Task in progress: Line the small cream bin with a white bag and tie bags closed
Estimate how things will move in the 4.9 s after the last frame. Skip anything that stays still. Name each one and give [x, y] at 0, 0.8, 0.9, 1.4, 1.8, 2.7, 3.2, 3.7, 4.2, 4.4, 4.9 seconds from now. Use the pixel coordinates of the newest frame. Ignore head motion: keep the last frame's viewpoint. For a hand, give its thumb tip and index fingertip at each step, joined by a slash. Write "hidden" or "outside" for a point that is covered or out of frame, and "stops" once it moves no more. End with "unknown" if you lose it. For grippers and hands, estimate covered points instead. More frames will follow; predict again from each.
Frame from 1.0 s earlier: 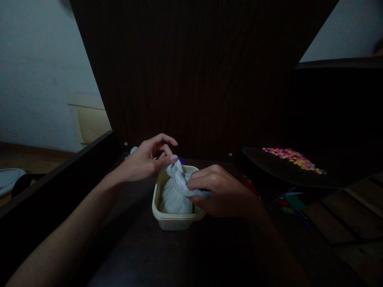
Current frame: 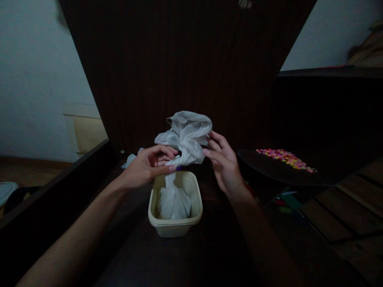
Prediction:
white plastic liner bag: [181, 161] [174, 186] [175, 185] [178, 179] [177, 170] [173, 153] [165, 143] [161, 190] [164, 210] [162, 214] [164, 189]
left hand: [178, 171]/[172, 161] [174, 165]/[171, 159] [170, 166]/[171, 159] [159, 158]/[163, 145] [158, 155]/[154, 140] [161, 129]/[152, 127] [96, 118]/[95, 119] [112, 239]/[112, 235] [119, 178]/[116, 182] [154, 182]/[157, 163] [143, 149]/[128, 147]
right hand: [204, 149]/[207, 133] [178, 173]/[184, 164] [182, 172]/[189, 163] [184, 170]/[190, 160] [195, 160]/[193, 135] [191, 130]/[196, 120] [215, 133]/[227, 106] [226, 147]/[231, 127] [204, 179]/[193, 185] [191, 206]/[176, 199] [184, 248]/[173, 225]

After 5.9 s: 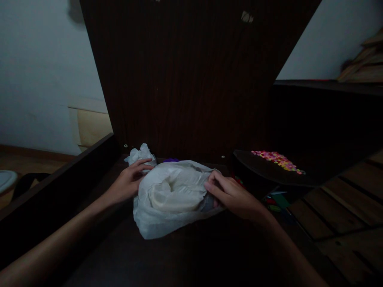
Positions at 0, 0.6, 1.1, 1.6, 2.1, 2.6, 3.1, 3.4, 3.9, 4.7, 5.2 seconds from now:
white plastic liner bag: [174, 197] [171, 197] [171, 202] [171, 204] [172, 202] [173, 204] [174, 205] [176, 206] [174, 205] [170, 202] [168, 200]
left hand: [157, 179]/[158, 172] [157, 172]/[155, 176] [159, 177]/[156, 179] [152, 161]/[154, 166] [157, 166]/[157, 168] [151, 169]/[151, 181] [152, 195]/[147, 204] [157, 230]/[151, 238] [152, 242]/[156, 238] [155, 191]/[161, 183] [154, 175]/[151, 177]
right hand: [204, 183]/[209, 191] [196, 173]/[199, 180] [198, 188]/[197, 192] [196, 177]/[189, 169] [195, 177]/[195, 174] [198, 164]/[195, 160] [171, 165]/[168, 169] [173, 164]/[168, 167] [195, 153]/[193, 163] [174, 221]/[182, 228] [173, 217]/[175, 231]

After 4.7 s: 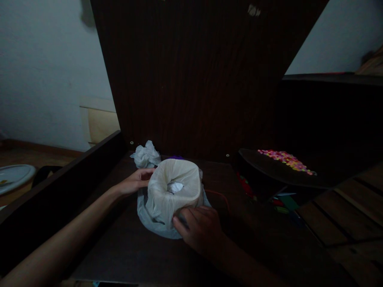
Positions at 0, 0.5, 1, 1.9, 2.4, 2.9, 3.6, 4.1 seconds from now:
left hand: [158, 185]/[163, 178] [157, 171]/[154, 172] [157, 163]/[157, 164] [164, 169]/[168, 166] [163, 163]/[159, 165] [163, 155]/[159, 155] [158, 210]/[148, 206] [145, 197]/[141, 198]
right hand: [176, 214]/[183, 222] [175, 210]/[176, 224] [165, 213]/[154, 205] [175, 224]/[173, 229] [172, 216]/[175, 227] [171, 239]/[173, 236] [197, 204]/[198, 208] [215, 211]/[216, 205]

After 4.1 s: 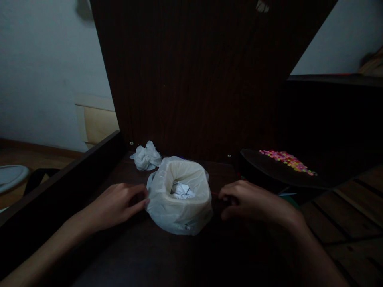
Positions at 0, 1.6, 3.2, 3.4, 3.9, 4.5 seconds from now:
white plastic liner bag: [179, 197] [178, 202] [185, 203] [185, 202] [181, 204] [181, 204]
brown bin rim ring: [222, 212] [222, 212] [222, 212] [224, 214] [242, 188] [190, 179]
left hand: [148, 201]/[143, 202] [178, 176]/[178, 180] [198, 183]/[193, 181] [191, 169]/[190, 168] [186, 154]/[184, 156] [165, 162]/[168, 160]
right hand: [221, 215]/[222, 208] [185, 187]/[178, 194] [226, 250]/[213, 197] [227, 246]/[215, 200] [238, 207]/[240, 176] [198, 210]/[187, 169]

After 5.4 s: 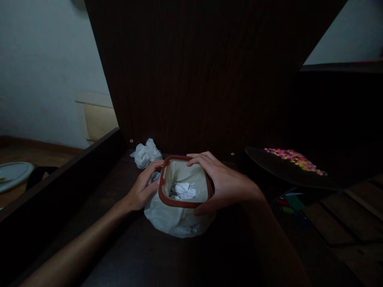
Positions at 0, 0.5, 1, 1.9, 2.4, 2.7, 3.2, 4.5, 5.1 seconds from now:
left hand: [163, 179]/[169, 164] [160, 177]/[167, 160] [166, 188]/[174, 163] [166, 190]/[173, 164] [163, 209]/[160, 195] [149, 201]/[150, 201] [138, 189]/[137, 186] [167, 206]/[166, 212] [171, 210]/[167, 220]
right hand: [197, 216]/[186, 169] [198, 216]/[186, 170] [199, 220]/[184, 168] [197, 218]/[187, 165] [204, 215]/[204, 205] [212, 214]/[211, 217] [226, 202]/[229, 208] [204, 205]/[198, 197] [203, 205]/[198, 196]

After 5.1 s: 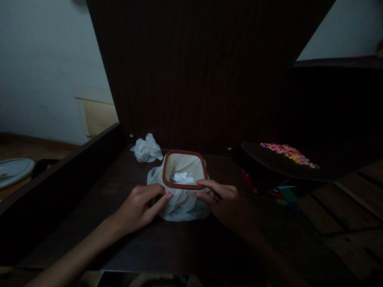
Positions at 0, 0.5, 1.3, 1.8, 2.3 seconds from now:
white plastic liner bag: [182, 198] [182, 197] [180, 195] [182, 192] [178, 188]
left hand: [169, 195]/[166, 205] [164, 194]/[160, 204] [159, 219]/[147, 206] [161, 194]/[159, 183] [155, 176]/[153, 169]
right hand: [199, 192]/[195, 184] [207, 188]/[198, 185] [205, 217]/[208, 173] [206, 194]/[203, 195] [211, 176]/[207, 169]

